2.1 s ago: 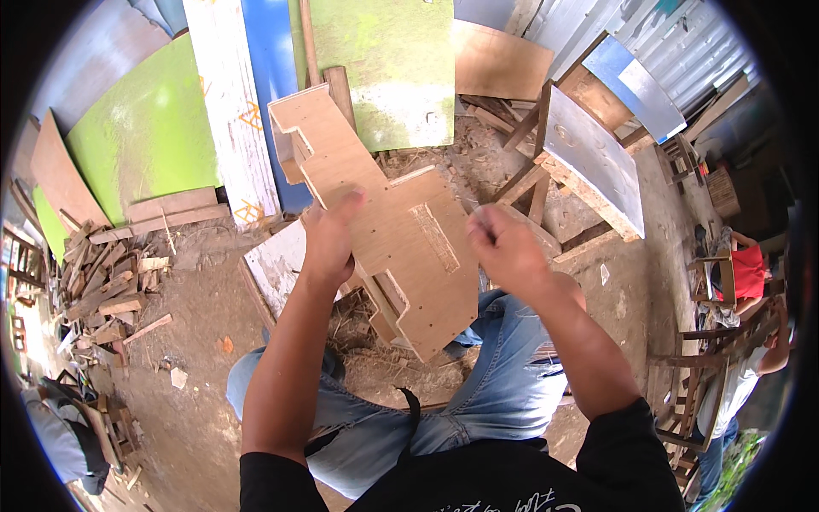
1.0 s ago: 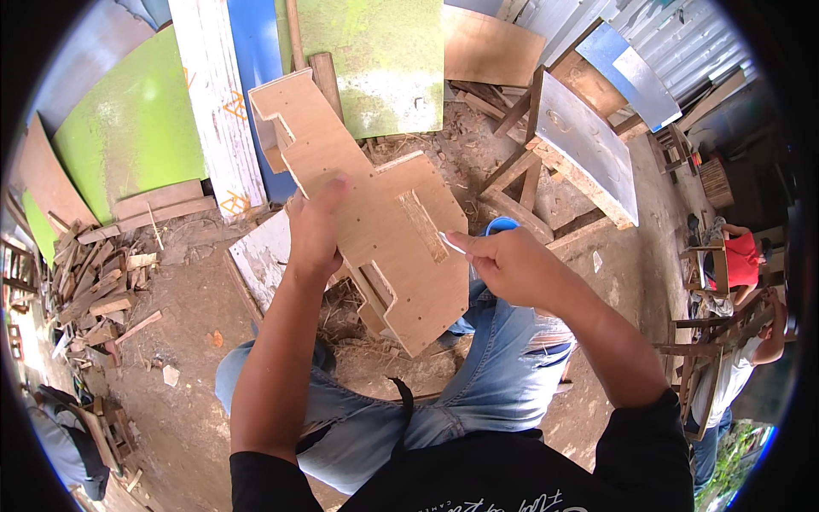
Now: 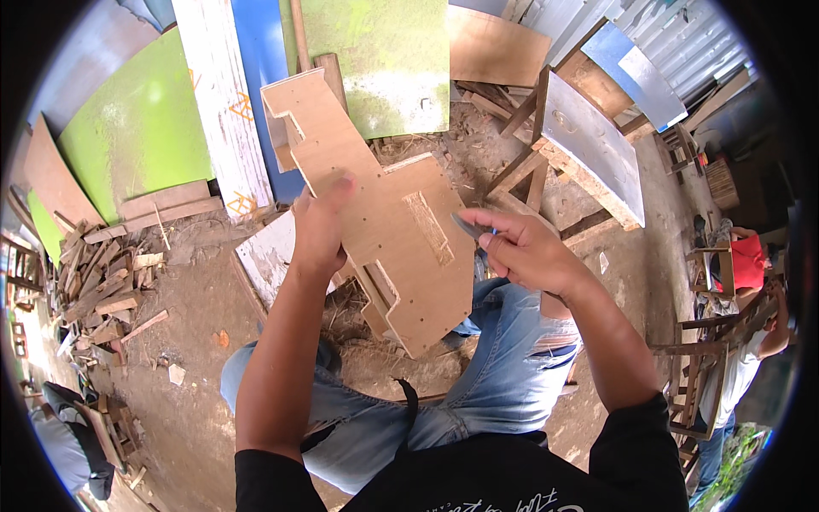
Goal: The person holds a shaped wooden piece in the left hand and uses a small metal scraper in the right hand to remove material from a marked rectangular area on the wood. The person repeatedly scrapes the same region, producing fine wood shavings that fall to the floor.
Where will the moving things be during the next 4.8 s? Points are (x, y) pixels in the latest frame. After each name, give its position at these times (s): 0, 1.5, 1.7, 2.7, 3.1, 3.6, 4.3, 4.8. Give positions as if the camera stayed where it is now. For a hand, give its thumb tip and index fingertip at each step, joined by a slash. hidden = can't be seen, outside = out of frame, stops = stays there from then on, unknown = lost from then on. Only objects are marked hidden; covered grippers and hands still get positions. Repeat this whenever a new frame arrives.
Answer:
shaped plywood piece with rectangular recess: (376, 212) (363, 214) stops
small metal scraper knife: (472, 230) (447, 250) (447, 248) (452, 245) (449, 246) (465, 258) (463, 216) (493, 209)
left hand: (349, 177)/(349, 169) (333, 184)/(336, 173) (334, 184)/(334, 170) (331, 178)/(333, 167) (328, 179)/(335, 170) (330, 184)/(329, 169) stops
right hand: (485, 246)/(463, 220) (494, 283)/(459, 254) (485, 271)/(448, 247) (492, 271)/(459, 247) (489, 275)/(458, 251) (486, 265)/(459, 249) (453, 224)/(457, 221) (483, 220)/(486, 217)

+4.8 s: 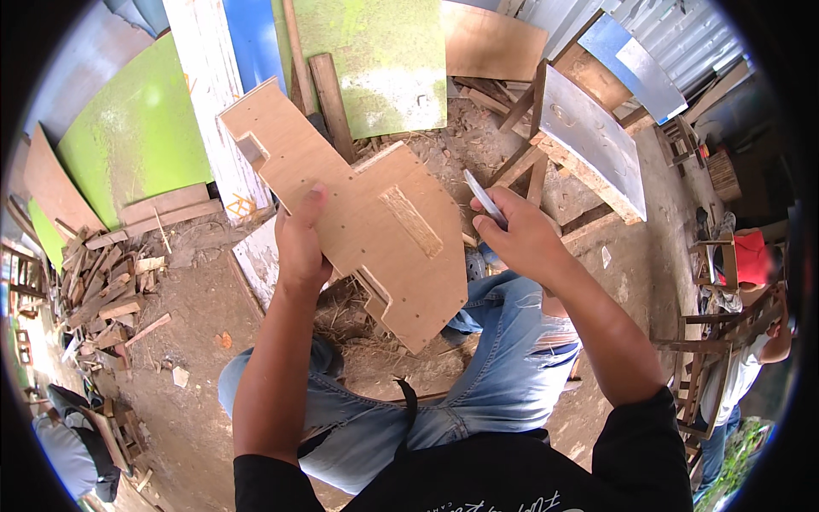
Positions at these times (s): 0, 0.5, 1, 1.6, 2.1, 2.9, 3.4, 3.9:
small metal scraper knife: (490, 206) (466, 221) (434, 216) (435, 195) (436, 187) (422, 182) (439, 187) (431, 191)
left hand: (320, 188)/(322, 174) (322, 189)/(325, 176) (328, 181)/(333, 171) (330, 173)/(334, 166) (332, 167)/(339, 162) stops
right hand: (479, 218)/(482, 214) (479, 231)/(465, 220) (465, 225)/(433, 204) (460, 202)/(434, 188) (456, 192)/(429, 178) (469, 192)/(426, 177) (467, 195)/(437, 186) (471, 204)/(436, 187)

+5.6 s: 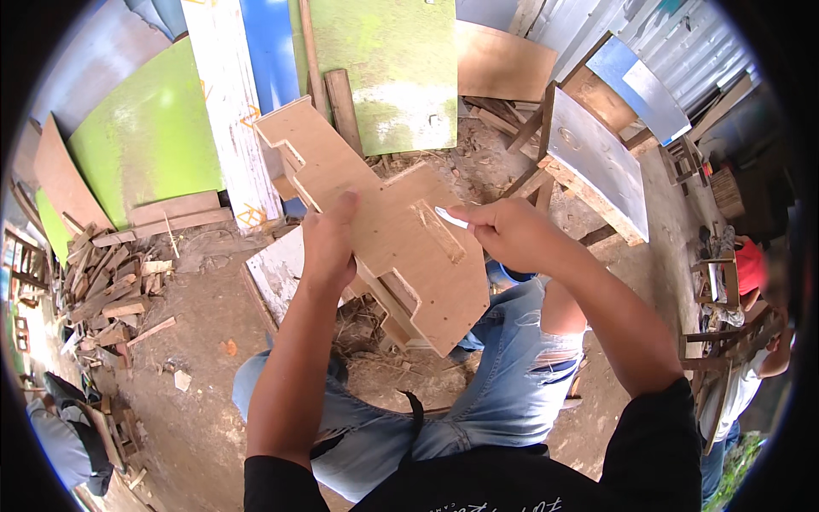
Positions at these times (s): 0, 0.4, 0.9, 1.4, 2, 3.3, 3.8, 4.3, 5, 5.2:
small metal scraper knife: (458, 221) (449, 216) (460, 218) (437, 190) (474, 171) (460, 244) (460, 248) (463, 241) stops
right hand: (481, 229)/(450, 208) (486, 238)/(461, 220) (481, 229)/(456, 211) (428, 206)/(438, 200) (465, 185)/(470, 181) (474, 260)/(458, 225) (476, 264)/(482, 262) (476, 253)/(481, 252) (479, 244)/(483, 250) (483, 247)/(485, 251)

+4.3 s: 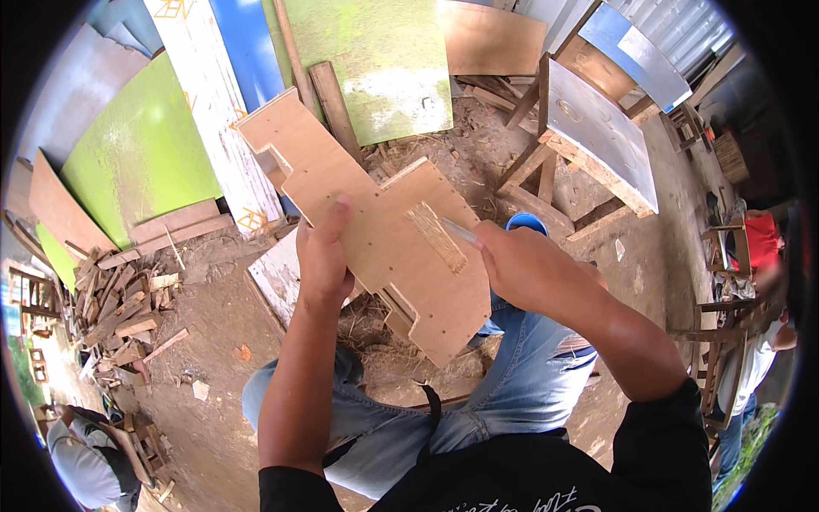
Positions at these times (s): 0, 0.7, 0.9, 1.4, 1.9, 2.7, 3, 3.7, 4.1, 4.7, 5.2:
small metal scraper knife: (467, 236) (466, 228) (466, 229) (464, 227) (461, 230) (460, 223) (463, 231) (459, 227) (462, 226) (457, 220) (455, 203)
left hand: (346, 201)/(343, 189) (340, 191)/(345, 185) (343, 194)/(347, 187) (341, 192)/(346, 186) (347, 198)/(345, 189) (335, 188)/(344, 180) (338, 189)/(343, 183) (339, 193)/(341, 182) (341, 189)/(347, 177) stops
right hand: (482, 247)/(487, 245) (484, 237)/(489, 243) (489, 240)/(491, 243) (486, 240)/(490, 242) (482, 250)/(489, 251) (475, 235)/(481, 236) (494, 256)/(492, 251) (476, 235)/(485, 257) (476, 234)/(479, 237) (476, 232)/(477, 247) (467, 218)/(468, 227)

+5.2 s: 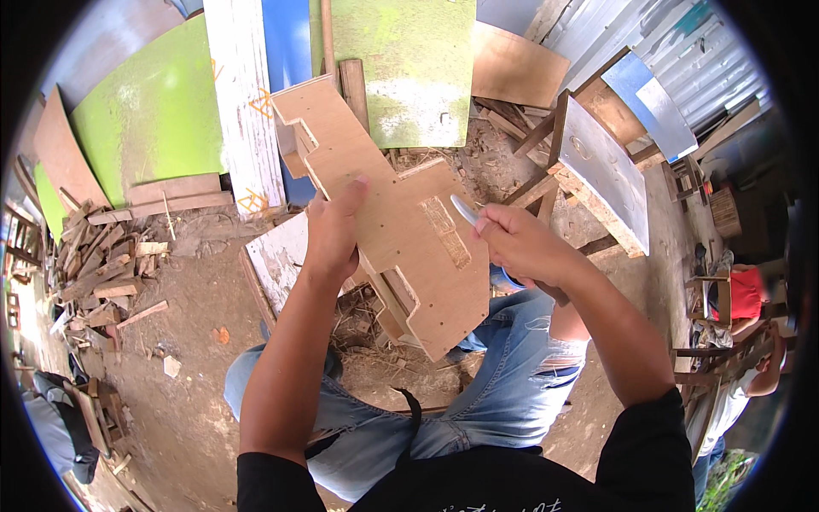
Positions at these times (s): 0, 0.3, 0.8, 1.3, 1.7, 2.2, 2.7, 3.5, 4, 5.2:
small metal scraper knife: (470, 215) (457, 218) (505, 205) (523, 216) (487, 247) (486, 248) (467, 242) (482, 251) (475, 250) (474, 246)
right hand: (479, 230)/(477, 239) (453, 235)/(457, 225) (516, 222)/(507, 205) (515, 231)/(518, 221) (507, 270)/(494, 252) (505, 268)/(487, 243) (506, 294)/(477, 238) (504, 276)/(477, 243) (513, 296)/(484, 251) (509, 287)/(477, 245)

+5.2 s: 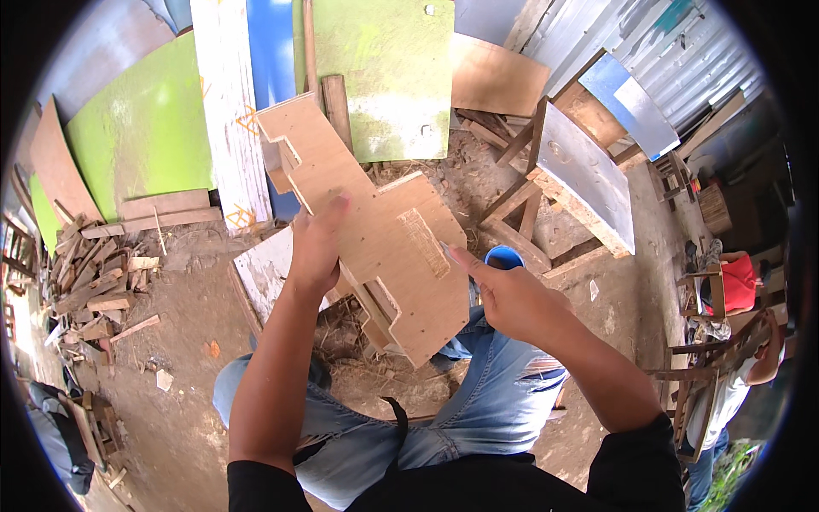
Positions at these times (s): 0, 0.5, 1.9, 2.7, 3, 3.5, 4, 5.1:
small metal scraper knife: (450, 252) (461, 263) (437, 224) (472, 265) (467, 266) (456, 267) (472, 273) (468, 266)
right hand: (488, 291)/(454, 251) (477, 278)/(447, 243) (439, 244)/(442, 237) (501, 288)/(471, 252) (502, 289)/(469, 258) (504, 307)/(471, 267) (500, 282)/(463, 259) (495, 279)/(462, 256)

